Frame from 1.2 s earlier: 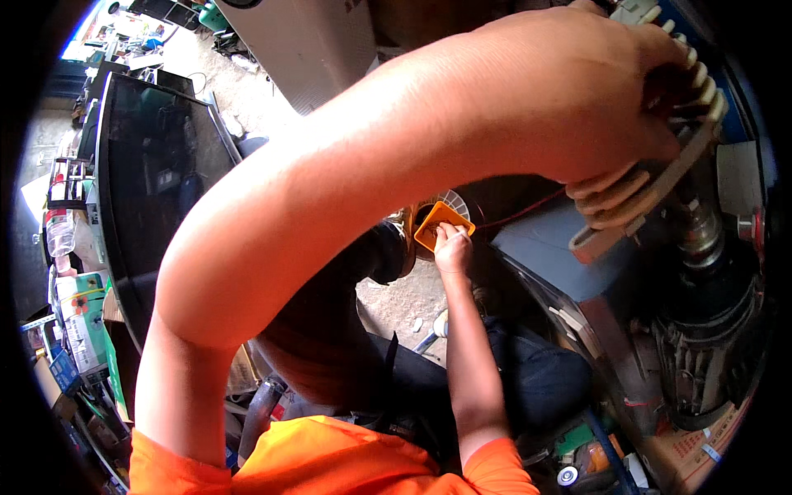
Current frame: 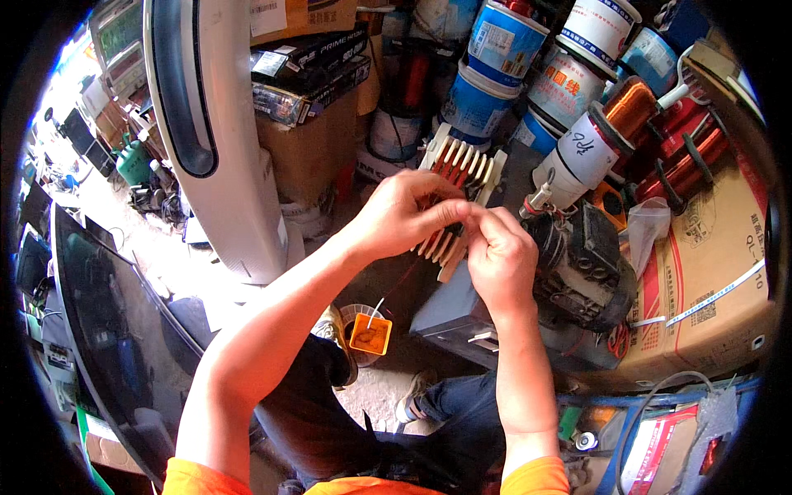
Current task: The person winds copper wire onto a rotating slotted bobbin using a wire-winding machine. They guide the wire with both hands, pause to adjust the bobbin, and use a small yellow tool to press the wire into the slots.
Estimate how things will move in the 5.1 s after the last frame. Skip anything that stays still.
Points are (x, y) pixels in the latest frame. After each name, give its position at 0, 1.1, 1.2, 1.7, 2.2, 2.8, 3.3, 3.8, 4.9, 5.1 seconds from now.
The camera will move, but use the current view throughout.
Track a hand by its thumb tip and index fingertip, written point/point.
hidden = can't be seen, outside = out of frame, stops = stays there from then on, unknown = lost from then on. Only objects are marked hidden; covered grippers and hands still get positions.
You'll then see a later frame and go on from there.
short thin tie wire: hidden (461, 209) (459, 210) (458, 215) (454, 218) (451, 208) (455, 203) (459, 199) (462, 184) (464, 195)
left hand: (458, 209)/(454, 196) (455, 200)/(451, 202) (454, 195)/(453, 198) (452, 186)/(450, 184) (428, 187)/(429, 166) (430, 184)/(430, 168) (443, 186)/(450, 171) (451, 190)/(451, 178) (450, 194)/(452, 180) (438, 188)/(441, 177)
right hand: (472, 225)/(470, 210) (468, 220)/(473, 215) (468, 220)/(473, 215) (465, 223)/(466, 227) (466, 224)/(470, 228) (461, 215)/(465, 216) (463, 215)/(466, 217) (470, 202)/(470, 202) (474, 194)/(474, 188) (476, 207)/(479, 205)

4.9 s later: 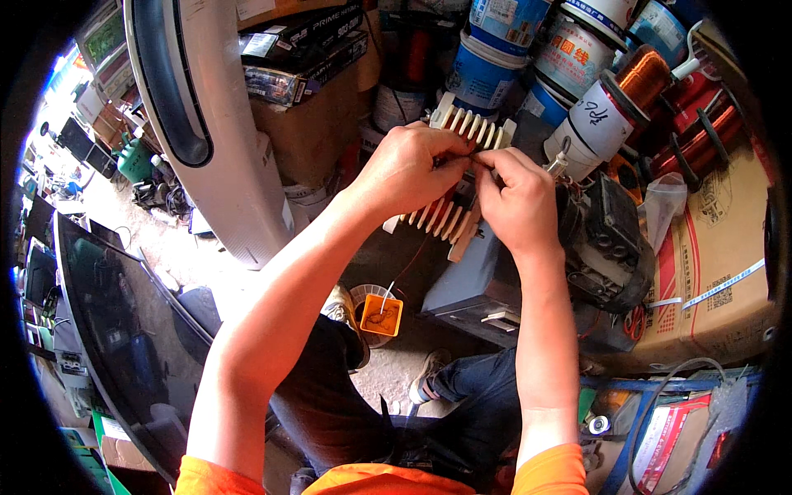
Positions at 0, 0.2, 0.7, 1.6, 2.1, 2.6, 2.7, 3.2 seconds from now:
left hand: (460, 165)/(462, 150) (447, 160)/(450, 148) (462, 143)/(465, 106) (440, 136)/(433, 139) (443, 135)/(437, 139) (447, 130)/(441, 136) (443, 130)/(437, 136) (452, 142)/(435, 151)
right hand: (486, 165)/(486, 158) (489, 179)/(492, 177) (479, 194)/(485, 177) (492, 162)/(483, 147) (480, 163)/(488, 176) (494, 163)/(499, 164) (492, 155)/(510, 166) (376, 330)/(375, 326)

